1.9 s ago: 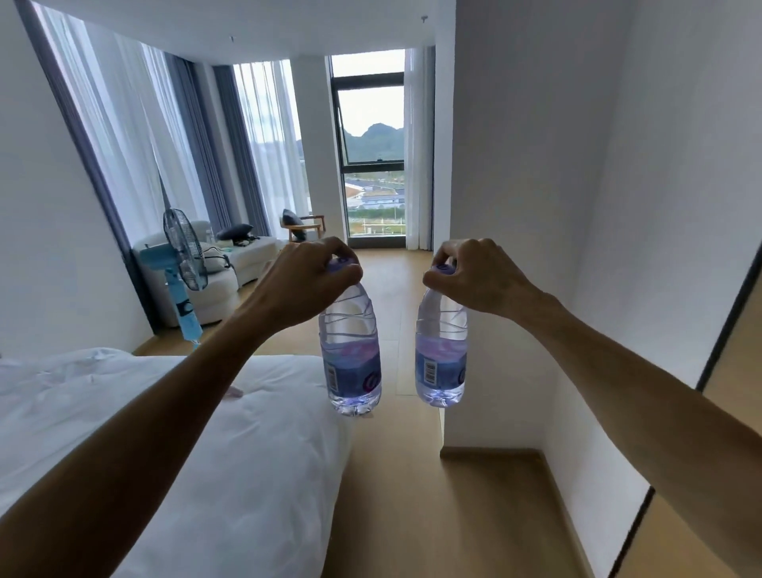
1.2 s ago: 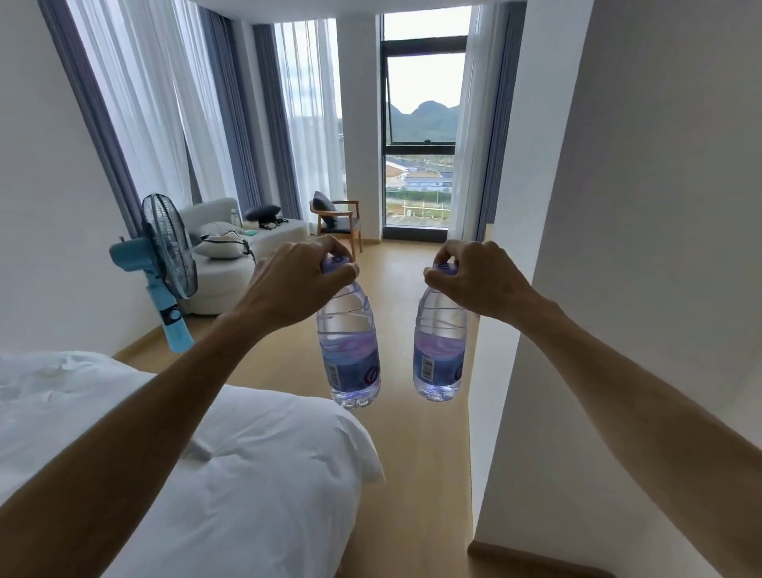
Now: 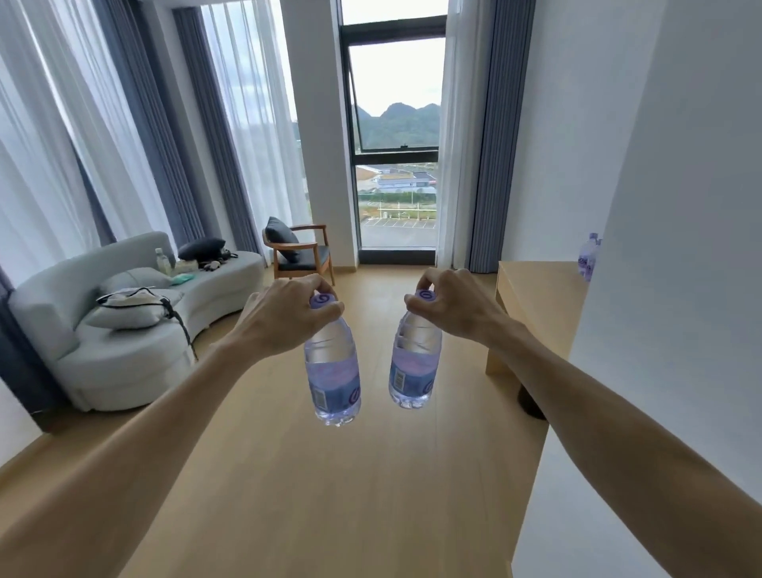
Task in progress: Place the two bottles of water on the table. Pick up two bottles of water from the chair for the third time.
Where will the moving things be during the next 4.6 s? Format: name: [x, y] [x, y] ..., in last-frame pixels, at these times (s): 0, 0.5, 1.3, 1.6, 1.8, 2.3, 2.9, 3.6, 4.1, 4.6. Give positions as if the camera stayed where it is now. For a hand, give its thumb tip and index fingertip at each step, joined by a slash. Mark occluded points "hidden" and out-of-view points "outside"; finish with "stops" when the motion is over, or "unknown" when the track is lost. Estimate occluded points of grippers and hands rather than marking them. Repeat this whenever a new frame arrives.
clear water bottle with purple cap: [332, 365] [393, 278] [451, 223] [469, 223] [487, 216] [542, 222] [590, 247] [597, 254] [584, 227] hidden
clear water bottle with purple cap: [416, 354] [435, 276] [478, 219] [495, 223] [511, 218] [567, 229] [604, 252] [605, 259] [602, 243] [602, 243]
left hand: [343, 302]/[333, 302] [403, 241]/[398, 240] [456, 198]/[453, 199] [476, 200]/[474, 201] [495, 200]/[494, 200] [552, 211]/[553, 212] [602, 239]/[602, 240] [610, 248]/[614, 250] [606, 223]/[608, 224] [581, 207]/[581, 207]
right hand: [404, 299]/[420, 296] [432, 242]/[442, 243] [478, 198]/[484, 199] [497, 203]/[501, 205] [515, 202]/[519, 204] [575, 217]/[579, 219] [614, 242]/[619, 245] [613, 251]/[618, 253] [612, 223]/[617, 226] [556, 210]/[562, 212]

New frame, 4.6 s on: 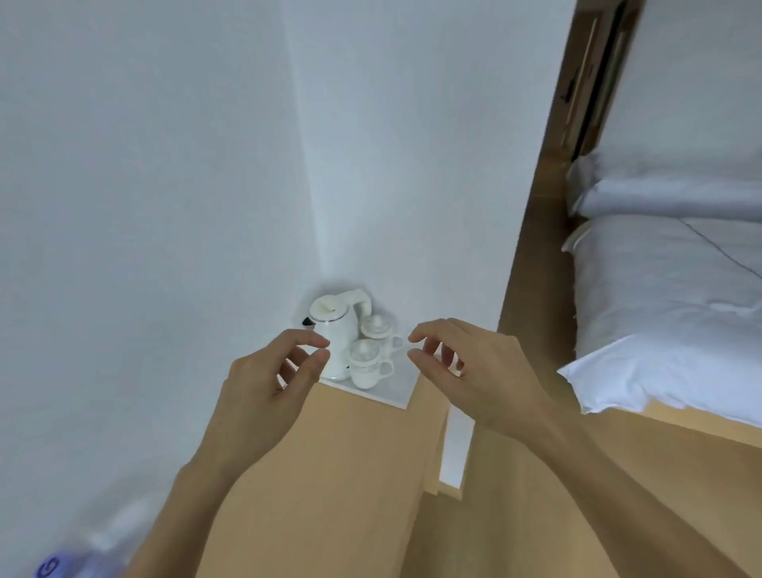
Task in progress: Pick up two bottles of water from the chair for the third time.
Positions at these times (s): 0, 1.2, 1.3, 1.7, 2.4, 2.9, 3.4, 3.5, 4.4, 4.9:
left hand: [323, 358]/[329, 351] [634, 211]/[632, 213] [636, 198]/[635, 200] [626, 171]/[625, 175] [582, 143]/[582, 146] [567, 125]/[567, 129] [561, 117]/[560, 120] [559, 116]/[559, 120] [554, 110]/[553, 113] [551, 108]/[552, 109]
right hand: [413, 355]/[409, 343] [699, 188]/[698, 187] [697, 177]/[696, 176] [682, 154]/[681, 153] [612, 123]/[610, 124] [589, 107]/[588, 109] [580, 101]/[579, 102] [578, 101]/[578, 102] [568, 98]/[568, 99] [565, 96]/[564, 97]

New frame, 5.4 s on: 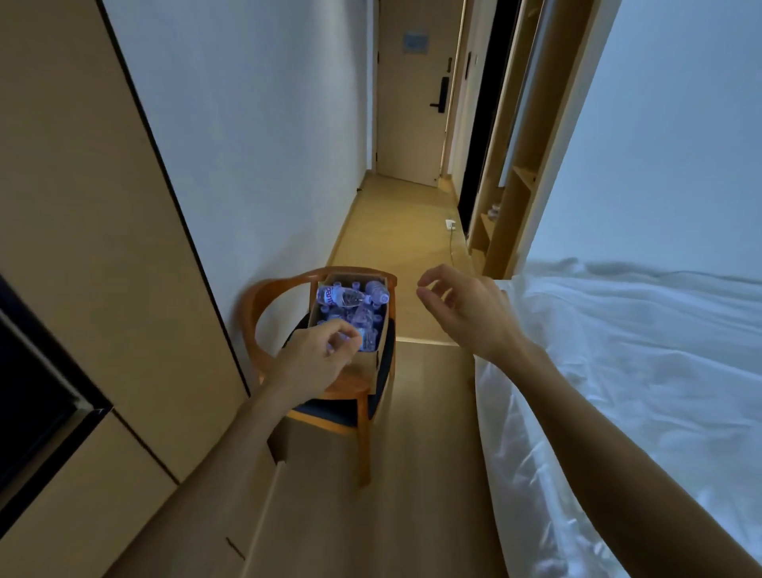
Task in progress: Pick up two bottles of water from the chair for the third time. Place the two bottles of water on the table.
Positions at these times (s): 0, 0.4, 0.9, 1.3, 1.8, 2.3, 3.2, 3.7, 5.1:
water bottle with colorful label: [343, 297] [343, 297] [343, 297] [343, 297] [343, 297] [340, 296] [337, 300] [337, 281] [300, 364]
water bottle with colorful label: [376, 292] [376, 292] [376, 292] [376, 292] [376, 292] [377, 289] [377, 277] [360, 264] [258, 291]
left hand: [360, 336]/[361, 339] [374, 266]/[376, 268] [374, 245]/[374, 249] [357, 267]/[357, 270] [355, 288]/[356, 292] [370, 295]/[365, 289] [367, 295]/[359, 298] [336, 261]/[335, 261] [313, 261]/[316, 266]
right hand: [419, 287]/[419, 283] [417, 237]/[417, 236] [407, 223]/[406, 224] [382, 259]/[381, 263] [378, 297]/[376, 301] [380, 285]/[380, 291] [369, 256]/[376, 262] [350, 242]/[359, 242] [235, 243]/[232, 239]

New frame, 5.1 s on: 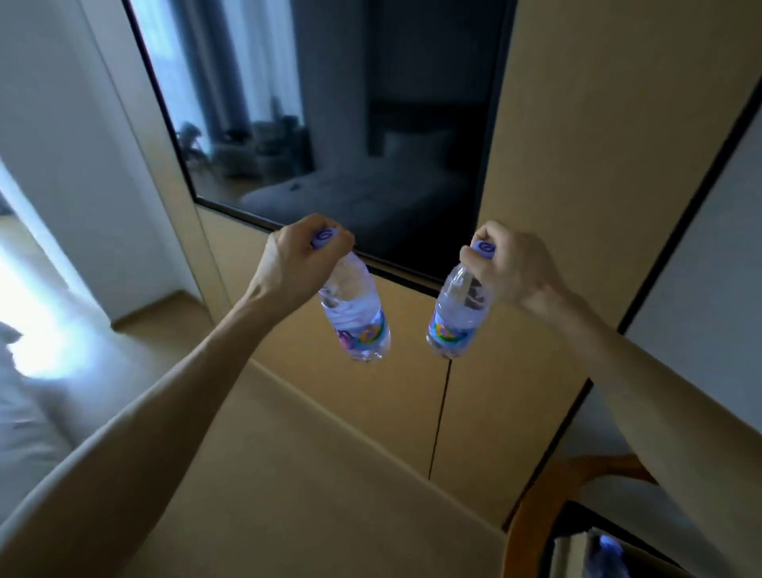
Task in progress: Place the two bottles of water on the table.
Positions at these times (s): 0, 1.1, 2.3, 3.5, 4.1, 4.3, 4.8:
water bottle with colorful label: [351, 300] [46, 187] outside outside outside stops
water bottle with colorful label: [461, 304] [133, 152] outside outside outside outside outside
left hand: [346, 235]/[348, 241] [7, 128]/[9, 135] outside outside outside stops
right hand: [466, 253]/[479, 255] [108, 111]/[118, 115] outside outside outside outside outside

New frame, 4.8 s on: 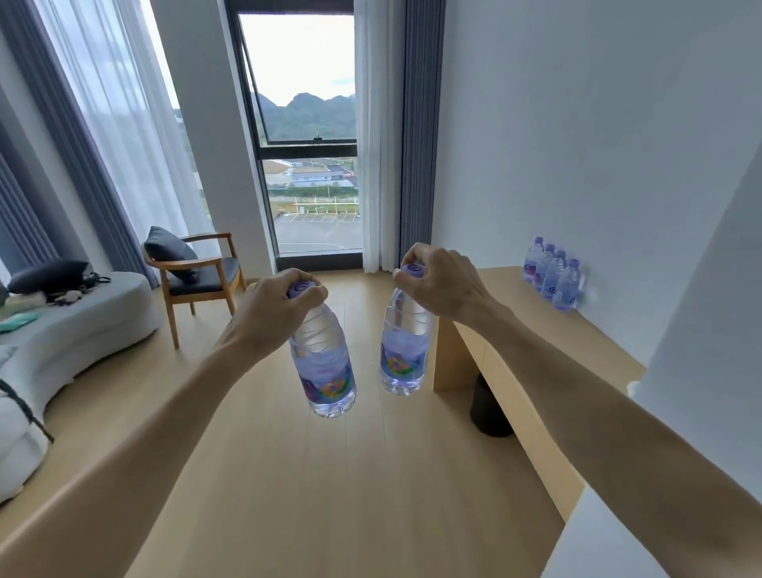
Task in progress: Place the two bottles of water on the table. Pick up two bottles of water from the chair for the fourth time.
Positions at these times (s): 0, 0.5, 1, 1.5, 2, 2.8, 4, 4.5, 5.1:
water bottle with colorful label: [321, 354] [354, 272] [394, 237] [461, 227] [521, 238] [568, 264] [571, 258] [561, 232] hidden
water bottle with colorful label: [406, 336] [404, 252] [427, 232] [492, 229] [552, 243] [589, 280] stops
left hand: [321, 285]/[321, 287] [356, 229]/[357, 230] [398, 212]/[398, 213] [471, 210]/[471, 212] [533, 230]/[530, 233] [585, 267]/[586, 270] [587, 262]/[591, 262] [600, 228]/[598, 230] [588, 188]/[586, 193]
right hand: [396, 273]/[406, 271] [401, 221]/[407, 221] [432, 213]/[436, 215] [502, 215]/[505, 217] [566, 232]/[570, 234] [604, 273]/[608, 276] [605, 279]/[610, 276] [621, 227]/[626, 227] [580, 230]/[589, 230]

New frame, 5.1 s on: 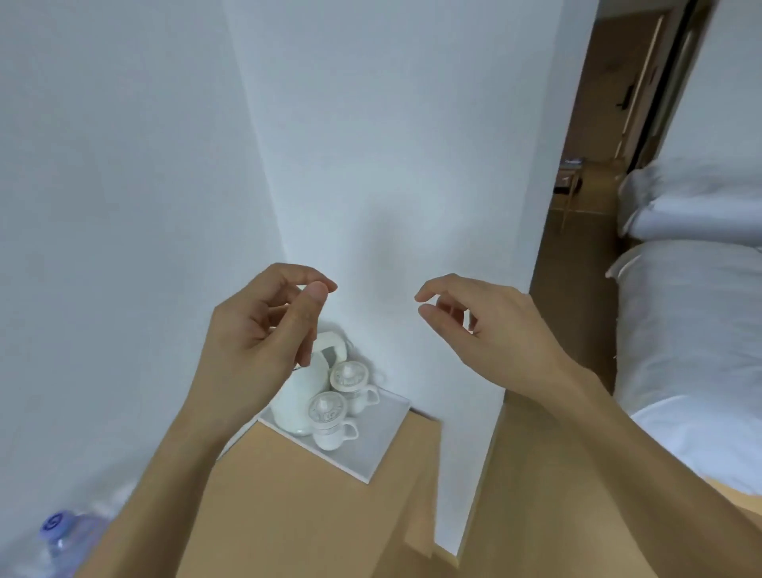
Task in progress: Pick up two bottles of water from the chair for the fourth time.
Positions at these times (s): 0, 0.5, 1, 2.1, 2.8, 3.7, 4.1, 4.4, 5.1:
left hand: [320, 289]/[331, 295] [708, 210]/[706, 211] [696, 177]/[699, 167] [632, 135]/[635, 131] [603, 121]/[605, 118] [598, 111]/[598, 107] [592, 107]/[593, 105] [594, 111]/[596, 109] [592, 114]/[593, 112]
right hand: [425, 308]/[419, 300] [725, 273]/[715, 267] [726, 233]/[723, 228] [647, 159]/[644, 156] [620, 139]/[620, 137] [613, 126]/[612, 125] [608, 120]/[607, 118] stops

